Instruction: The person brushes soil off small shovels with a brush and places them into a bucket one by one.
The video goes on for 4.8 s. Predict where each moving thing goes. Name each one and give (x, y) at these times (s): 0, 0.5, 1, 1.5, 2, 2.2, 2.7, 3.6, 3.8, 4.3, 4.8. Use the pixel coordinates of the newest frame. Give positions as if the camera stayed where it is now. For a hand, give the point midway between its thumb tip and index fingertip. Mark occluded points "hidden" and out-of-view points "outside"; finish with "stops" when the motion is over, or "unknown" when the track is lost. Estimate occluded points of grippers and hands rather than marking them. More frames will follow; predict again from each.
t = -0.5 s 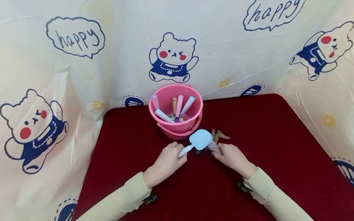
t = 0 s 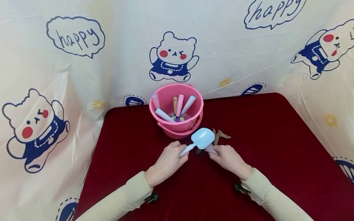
light blue toy shovel: (200, 140) (202, 139) (204, 138) (203, 138) (205, 140) (203, 139) (202, 139) (200, 137) (196, 131) (174, 109) (180, 112)
small lilac brush with white bristles: (211, 150) (212, 149) (212, 150) (211, 149) (215, 149) (219, 145) (217, 146) (220, 139) (219, 137) (217, 139) (218, 143)
left hand: (181, 154) (183, 154) (184, 153) (183, 152) (186, 154) (184, 154) (183, 155) (180, 151) (176, 144) (162, 118) (177, 110)
right hand: (208, 155) (209, 154) (211, 155) (211, 155) (213, 154) (215, 152) (214, 153) (215, 148) (218, 147) (219, 148) (219, 152)

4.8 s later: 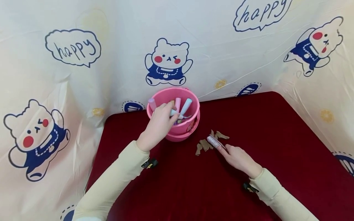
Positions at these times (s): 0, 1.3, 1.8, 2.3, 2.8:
small lilac brush with white bristles: (216, 144) (213, 143) (224, 139) (242, 138) (241, 140)
left hand: (173, 112) (158, 135) (146, 151) (143, 152) (145, 153)
right hand: (217, 152) (217, 153) (227, 151) (243, 149) (244, 152)

